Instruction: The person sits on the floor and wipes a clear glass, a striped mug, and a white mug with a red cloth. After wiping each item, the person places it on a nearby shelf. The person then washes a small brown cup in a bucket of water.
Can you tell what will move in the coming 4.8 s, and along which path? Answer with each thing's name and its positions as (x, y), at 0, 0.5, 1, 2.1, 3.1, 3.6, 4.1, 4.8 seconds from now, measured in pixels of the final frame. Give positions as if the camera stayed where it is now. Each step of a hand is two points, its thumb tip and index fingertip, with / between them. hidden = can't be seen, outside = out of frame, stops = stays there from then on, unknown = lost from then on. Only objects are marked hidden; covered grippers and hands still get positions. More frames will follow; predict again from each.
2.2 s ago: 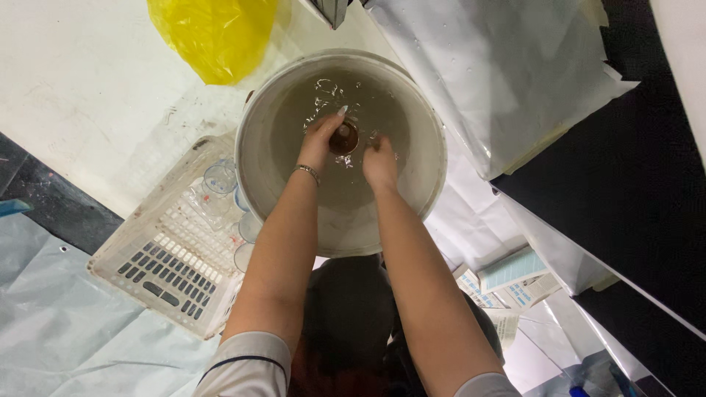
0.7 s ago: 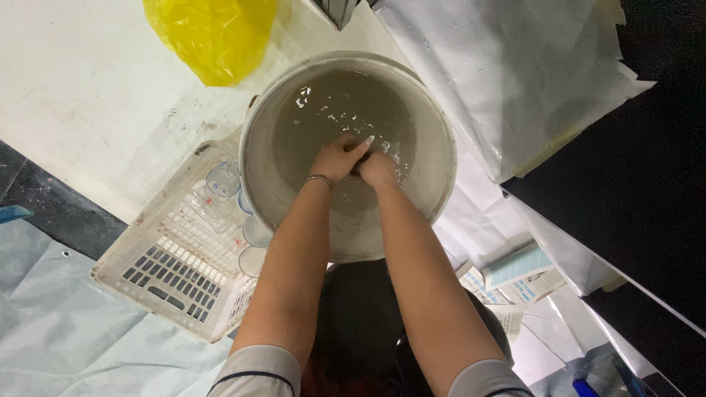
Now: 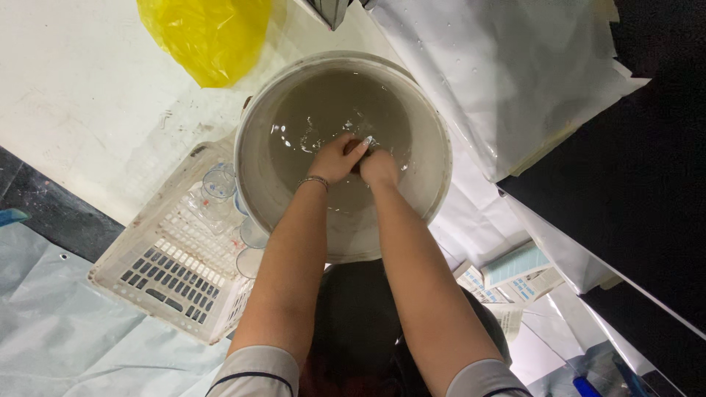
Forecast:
small brown cup: (353, 149) (349, 143) (335, 141) (340, 145) (356, 142) (359, 136) (356, 150) (351, 113)
dark olive scrubbing sponge: (363, 160) hidden hidden (350, 150) hidden hidden hidden hidden
left hand: (365, 144)/(357, 140) (361, 140)/(350, 135) (340, 132)/(329, 132) (344, 127)/(336, 138) (347, 125)/(343, 131) (344, 122)/(345, 129) (345, 123)/(343, 133) (326, 114)/(329, 112)
right hand: (359, 155)/(363, 160) (349, 155)/(354, 147) (361, 163)/(363, 147) (344, 166)/(345, 160) (363, 131)/(368, 133) (374, 127)/(370, 130) (358, 151)/(366, 135) (356, 125)/(367, 92)

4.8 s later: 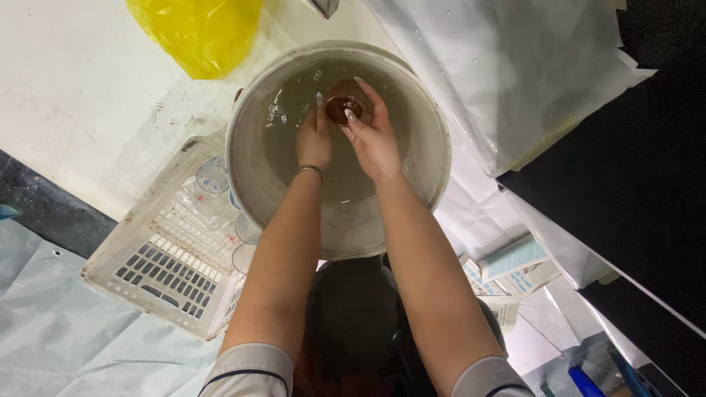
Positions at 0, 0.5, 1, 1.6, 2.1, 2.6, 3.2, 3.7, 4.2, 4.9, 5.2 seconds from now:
small brown cup: (344, 105) (335, 115) (327, 123) (347, 107) (348, 109) (345, 141) hidden hidden (324, 110) (329, 110) (332, 110)
dark olive scrubbing sponge: hidden (355, 119) (364, 157) hidden hidden (359, 144) (351, 142) (357, 142) (340, 124) (347, 149) (343, 162)
left hand: (319, 105)/(322, 103) (313, 104)/(316, 108) (334, 116)/(326, 120) (318, 105)/(319, 102) (316, 99)/(320, 102) (340, 112)/(336, 122) (329, 104)/(333, 123) (330, 106)/(333, 124) (305, 99)/(320, 106) (316, 102)/(332, 106) (319, 105)/(330, 113)
right hand: (349, 117)/(361, 82) (353, 133)/(362, 104) (371, 155)/(379, 148) (350, 121)/(363, 87) (351, 118)/(365, 95) (347, 147)/(359, 151) (358, 123)/(368, 131) (364, 119)/(374, 129) (328, 123)/(341, 101) (351, 132)/(361, 129) (350, 148)/(354, 145)

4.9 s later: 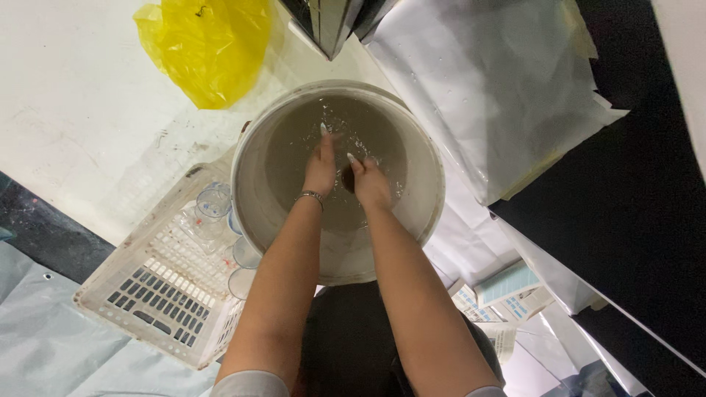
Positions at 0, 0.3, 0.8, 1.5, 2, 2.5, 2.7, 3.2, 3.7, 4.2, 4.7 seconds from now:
small brown cup: (334, 141) (336, 141) (339, 142) (336, 152) (334, 160) (351, 173) (350, 170) (347, 168) (359, 171) (356, 171) (343, 169)
left hand: (322, 134)/(336, 137) (325, 137)/(334, 144) (325, 141)/(327, 137) (323, 133)/(323, 136) (341, 150)/(336, 154) (360, 164)/(352, 169) (361, 163)/(349, 162) (361, 158)/(346, 167) (356, 152)/(347, 165) (350, 150)/(346, 155) (354, 150)/(338, 162)
right hand: (354, 161)/(363, 159) (353, 176)/(356, 173) (343, 149)/(350, 129) (347, 185)/(349, 173) (359, 182)/(360, 170) (364, 181)/(367, 181) (352, 176)/(353, 182) (348, 175)/(354, 179) (360, 174)/(369, 170) (362, 176)/(366, 175) (348, 176)/(345, 167)

